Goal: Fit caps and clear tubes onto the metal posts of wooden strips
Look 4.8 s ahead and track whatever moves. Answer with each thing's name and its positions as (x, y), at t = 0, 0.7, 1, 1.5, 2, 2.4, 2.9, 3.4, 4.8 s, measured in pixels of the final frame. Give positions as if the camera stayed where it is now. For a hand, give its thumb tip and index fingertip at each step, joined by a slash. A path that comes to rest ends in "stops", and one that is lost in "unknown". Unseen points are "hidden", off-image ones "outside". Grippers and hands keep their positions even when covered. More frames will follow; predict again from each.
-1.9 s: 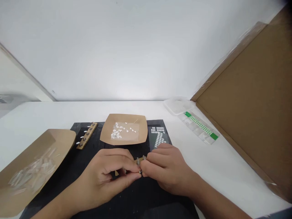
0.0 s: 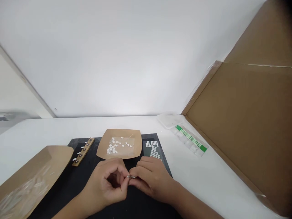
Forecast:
metal post with white cap: (132, 177) (131, 175) (132, 168) (132, 169) (130, 172) (130, 172) (131, 170) (131, 170) (130, 173)
left hand: (126, 178)/(126, 180) (126, 177)/(131, 178) (126, 170)/(132, 165) (126, 169)/(131, 169) (125, 171)/(129, 172) (125, 171)/(129, 175) (126, 170)/(130, 172) (127, 170)/(129, 173) (125, 179)/(125, 183)
right hand: (128, 183)/(131, 178) (131, 174)/(130, 174) (133, 174)/(137, 170) (132, 177)/(136, 174) (131, 177)/(135, 178) (131, 176)/(136, 178) (131, 178)/(137, 176) stops

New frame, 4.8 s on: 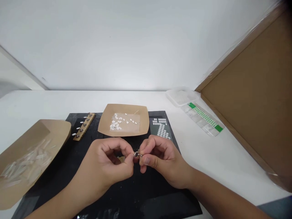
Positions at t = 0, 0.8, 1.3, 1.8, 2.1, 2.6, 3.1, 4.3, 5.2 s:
wooden strip with metal posts: (123, 159) (123, 159) (123, 159) (123, 159) (123, 159) (123, 159) (123, 159) (168, 146) (188, 138)
metal post with white cap: (138, 155) (139, 154) (139, 155) (139, 151) (137, 152) (131, 160) (131, 157) (178, 143) hidden
left hand: (133, 159)/(132, 164) (137, 155)/(136, 157) (138, 158)/(138, 157) (137, 153)/(138, 155) (122, 136)/(121, 144) (119, 135)/(127, 127) (118, 138)/(124, 117) (101, 135)/(111, 131) (129, 140)/(130, 137)
right hand: (141, 159)/(147, 158) (142, 162)/(149, 157) (142, 161)/(145, 160) (141, 153)/(135, 151) (138, 152)/(135, 152) (132, 159)/(133, 162) (131, 158)/(133, 158) (171, 151)/(167, 133) (191, 142)/(191, 133)

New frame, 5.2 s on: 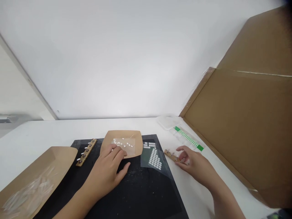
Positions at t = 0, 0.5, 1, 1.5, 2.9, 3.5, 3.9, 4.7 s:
wooden strip with metal posts: (175, 158) (187, 166) (205, 177) (232, 195) stops
wooden strip with white-capped posts: (87, 152) (87, 152) (87, 152) (87, 152) (98, 144) (125, 171) (123, 170) (118, 169)
small paper tray of white caps: (122, 144) (123, 143) (122, 140) (121, 135) (121, 132) stops
metal post with white cap: (93, 141) (93, 141) (93, 141) (93, 141) hidden (131, 170) (132, 168) (135, 164)
left hand: (126, 161)/(127, 158) (123, 157)/(123, 155) (120, 153)/(121, 156) (119, 150)/(119, 151) (94, 145)/(93, 137) (120, 172)/(126, 172) (121, 173)/(123, 172) (125, 167)/(125, 158)

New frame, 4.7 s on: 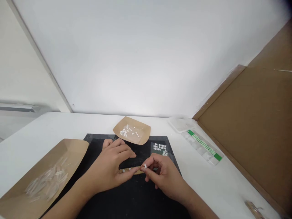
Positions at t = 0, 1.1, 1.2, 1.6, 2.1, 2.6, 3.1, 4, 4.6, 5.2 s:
metal post with white cap: (145, 166) (143, 173) (144, 170) (143, 163) (145, 163) (144, 162) (141, 169) (138, 172) (141, 174) (138, 168)
left hand: (136, 169)/(136, 159) (139, 171)/(142, 176) (139, 167)/(141, 172) (139, 162)/(143, 165) (141, 162)/(145, 164) (140, 164)/(146, 164) (136, 170)/(141, 171) (134, 179)/(131, 179) (141, 176)/(141, 179) (134, 169)/(134, 170)
right hand: (141, 168)/(144, 169) (142, 177)/(143, 175) (143, 174)/(142, 172) (144, 166)/(141, 176) (147, 165)/(146, 179) (146, 163)/(144, 174) (144, 172)/(144, 180) (140, 176)/(138, 185) (143, 173)/(140, 182) (142, 168)/(138, 168)

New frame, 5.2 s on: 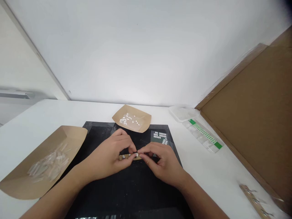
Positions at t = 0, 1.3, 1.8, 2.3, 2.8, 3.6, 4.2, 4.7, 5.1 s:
wooden strip with white-capped posts: (130, 157) (132, 156) (132, 157) (133, 156) (134, 155) (137, 158) (128, 158) stops
metal post with white cap: (137, 154) (141, 152) (141, 154) (145, 153) (147, 151) (148, 156) hidden hidden hidden
metal post with white cap: hidden (124, 157) (124, 157) (122, 156) (124, 155) (134, 151) (140, 157) (141, 157) (145, 160)
left hand: (133, 155)/(134, 156) (127, 160)/(127, 158) (127, 161)/(126, 158) (127, 163)/(129, 153) (125, 159)/(126, 158) (133, 152)/(134, 152) (141, 159)/(140, 160) (144, 159)/(142, 159) (145, 164)/(145, 163)
right hand: (142, 154)/(138, 155) (144, 154)/(142, 155) (145, 156)/(143, 156) (144, 158)/(142, 153) (146, 156)/(144, 152) (147, 160)/(145, 142) (144, 160)/(143, 165) (146, 161)/(147, 172) (146, 163)/(146, 167)

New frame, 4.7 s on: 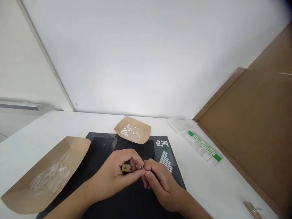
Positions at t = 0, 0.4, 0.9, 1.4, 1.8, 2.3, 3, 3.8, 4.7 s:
left hand: (144, 170)/(142, 170) (145, 175)/(145, 174) (143, 173)/(145, 174) (141, 174)/(141, 178) (141, 174)/(140, 177) (139, 178)/(141, 181) (140, 166)/(146, 168) (138, 169)/(144, 170) (139, 167)/(143, 169)
right hand: (146, 172)/(147, 185) (146, 175)/(146, 179) (148, 172)/(145, 176) (146, 177)/(145, 181) (145, 176)/(144, 182) (146, 173)/(146, 187) (148, 167)/(148, 176) (145, 167)/(145, 179) (144, 161)/(144, 176)

